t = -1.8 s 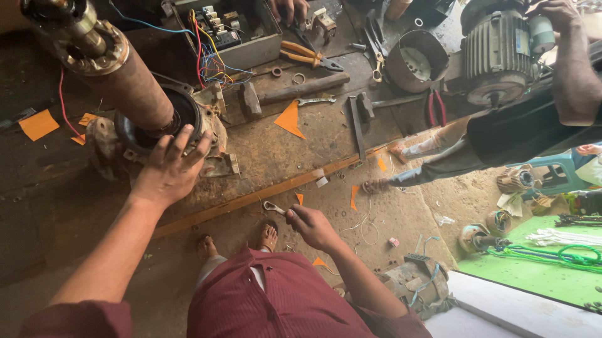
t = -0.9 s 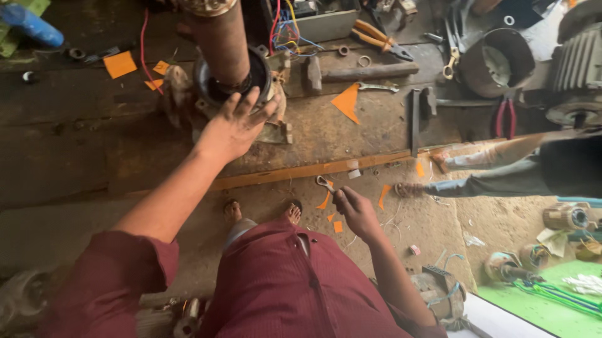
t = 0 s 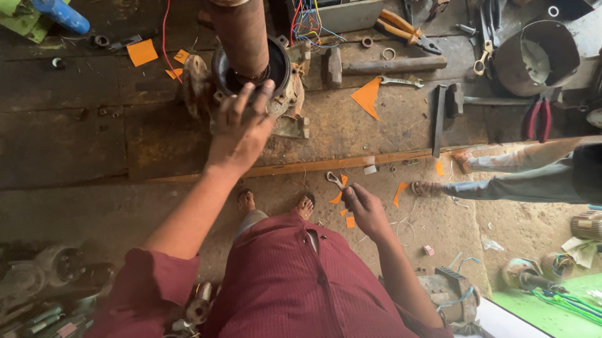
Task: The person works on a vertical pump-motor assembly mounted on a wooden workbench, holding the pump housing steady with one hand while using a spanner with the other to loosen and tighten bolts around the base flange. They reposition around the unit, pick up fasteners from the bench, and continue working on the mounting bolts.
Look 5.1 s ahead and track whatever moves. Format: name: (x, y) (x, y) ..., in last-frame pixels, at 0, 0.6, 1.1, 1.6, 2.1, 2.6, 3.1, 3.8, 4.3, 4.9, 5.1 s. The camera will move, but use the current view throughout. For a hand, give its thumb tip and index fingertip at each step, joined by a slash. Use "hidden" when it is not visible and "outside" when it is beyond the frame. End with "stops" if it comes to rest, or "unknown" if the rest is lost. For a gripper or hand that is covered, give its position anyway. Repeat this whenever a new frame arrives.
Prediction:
long steel ring spanner: (344, 190) (341, 192) (342, 167) (309, 173) (335, 180) (240, 168) (236, 163) (282, 169) (222, 153) (276, 167) (248, 163)
left hand: (271, 117)/(267, 117) (282, 116)/(280, 90) (240, 141)/(235, 125) (272, 121)/(273, 111) (130, 117)/(117, 113) (103, 84)/(76, 61) (225, 93)/(208, 50) (222, 102)/(207, 74) (206, 113)/(213, 102) (196, 132)/(197, 125) (225, 162)/(227, 149)
right hand: (347, 190)/(344, 197) (344, 190)/(343, 200) (341, 167)/(338, 168) (306, 165)/(304, 169) (339, 171)/(336, 170) (253, 145)/(251, 150) (239, 138)/(238, 149) (276, 156)/(277, 161) (238, 138)/(232, 138) (270, 138)/(267, 152) (253, 145)/(253, 145)

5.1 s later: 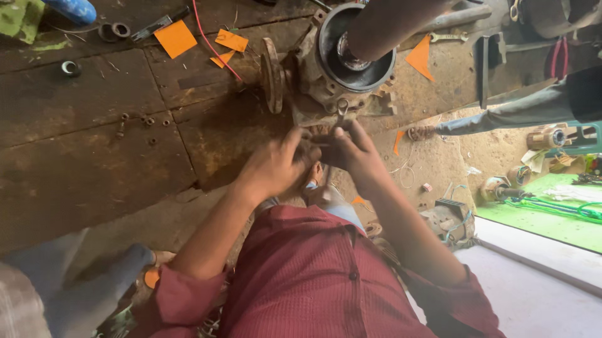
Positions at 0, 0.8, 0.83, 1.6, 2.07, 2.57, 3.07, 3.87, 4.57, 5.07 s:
long steel ring spanner: (334, 150) (337, 145) (349, 142) (296, 142) (386, 106) (311, 155) (390, 124) (304, 146) (306, 152) (290, 120)
left hand: (315, 154)/(302, 138) (304, 184)/(294, 188) (299, 179)/(290, 181) (287, 157)/(278, 148) (238, 145)/(230, 136) (260, 150)/(254, 140) (215, 151)/(214, 147) (210, 146)/(212, 141) (275, 171)/(267, 150) (272, 141)/(269, 125)
right hand: (340, 130)/(332, 129) (325, 121)/(325, 125) (332, 118)/(332, 125) (322, 122)/(310, 118) (360, 105)/(364, 114) (334, 129)/(325, 124) (364, 112)/(362, 118) (320, 115)/(312, 116) (325, 128)/(314, 126) (309, 115)/(302, 111)

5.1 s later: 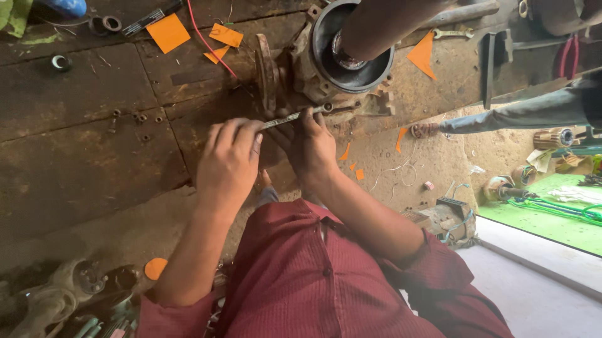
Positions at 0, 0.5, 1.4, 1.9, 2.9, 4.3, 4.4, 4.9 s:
long steel ring spanner: (282, 120) (367, 129) (337, 150) (341, 147) (358, 153) (295, 148) (282, 137) (380, 123)
left hand: (262, 142)/(260, 125) (289, 148)/(288, 138) (240, 151)/(225, 130) (258, 156)/(249, 138) (252, 154)/(246, 139) (255, 146)/(247, 128) (248, 139)/(239, 123) (216, 148)/(210, 137)
right hand: (303, 115)/(296, 110) (358, 129)/(354, 133) (322, 117)/(316, 131) (342, 130)/(330, 129) (349, 131)/(341, 136) (322, 119)/(311, 113) (317, 114)/(304, 107) (343, 110)/(343, 124)

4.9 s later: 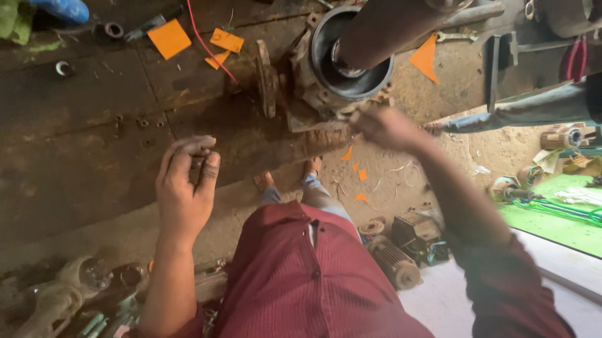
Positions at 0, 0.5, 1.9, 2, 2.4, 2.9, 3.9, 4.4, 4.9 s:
long steel ring spanner: (381, 129) (318, 152) (362, 151) (338, 151) (284, 128) (369, 132) (285, 128) (370, 122) (296, 148)
left hand: (216, 155)/(210, 144) (246, 143)/(240, 130) (267, 157)/(261, 140) (285, 158)/(276, 137) (286, 140)/(273, 122) (284, 156)/(277, 142) (281, 143)/(277, 127) (267, 159)/(260, 150) (279, 146)/(272, 133)
right hand: (344, 115)/(344, 128) (332, 136)/(322, 133) (354, 135)/(347, 136) (342, 133)/(332, 132) (313, 116)/(303, 119) (347, 125)/(347, 133) (309, 119)/(300, 118) (354, 119)/(352, 118) (319, 130)/(309, 126)

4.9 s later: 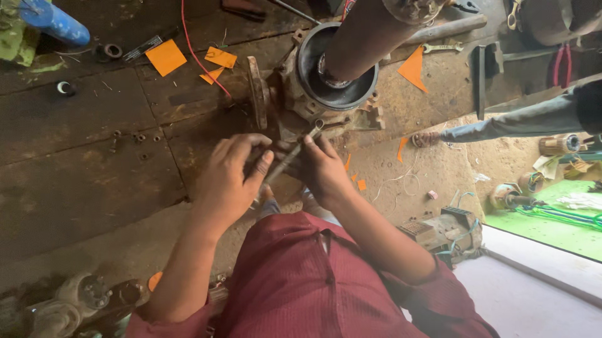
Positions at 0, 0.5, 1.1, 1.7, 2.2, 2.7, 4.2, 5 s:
long steel ring spanner: (290, 158) (362, 131) (286, 160) (359, 137) (311, 163) (349, 155) (358, 140) (364, 147)
left hand: (270, 156)/(263, 143) (232, 160)/(226, 152) (265, 157)/(259, 147) (239, 161)/(235, 155) (263, 163)/(259, 153) (229, 163)/(225, 158) (272, 165)/(267, 154) (255, 172)/(252, 163)
right hand: (311, 140)/(301, 137) (342, 131)/(339, 132) (310, 140)/(299, 134) (337, 131)/(333, 137) (319, 144)/(309, 137) (320, 131)/(322, 120) (344, 135)/(351, 135) (353, 142)/(349, 144)

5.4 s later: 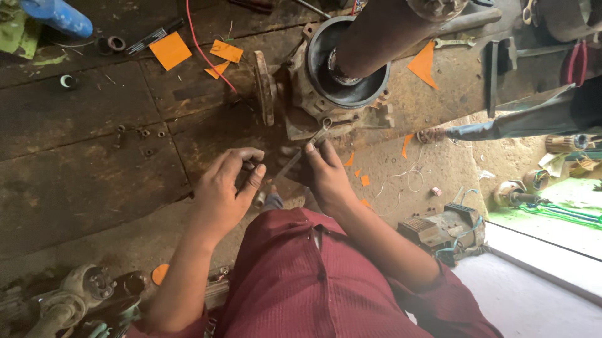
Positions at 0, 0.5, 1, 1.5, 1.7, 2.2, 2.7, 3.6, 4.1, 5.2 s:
long steel ring spanner: (294, 159) (382, 132) (353, 161) (292, 144) (274, 139) (373, 123) (369, 133) (371, 116) (391, 119) (407, 108)
left hand: (263, 168)/(257, 155) (261, 163)/(257, 152) (310, 149)/(306, 136) (296, 128)/(300, 115) (306, 131)/(316, 122) (320, 141)/(321, 123) (316, 135)/(322, 117) (316, 134)/(316, 116) (324, 126)/(316, 114) (316, 120)/(306, 116)
right hand: (311, 146)/(302, 140) (347, 132)/(344, 133) (350, 149)/(345, 148) (306, 133)/(297, 124) (299, 129)/(295, 117) (353, 122)/(358, 121) (355, 133)/(358, 136) (358, 120)/(359, 113) (389, 121)/(390, 127) (402, 97)/(394, 109)

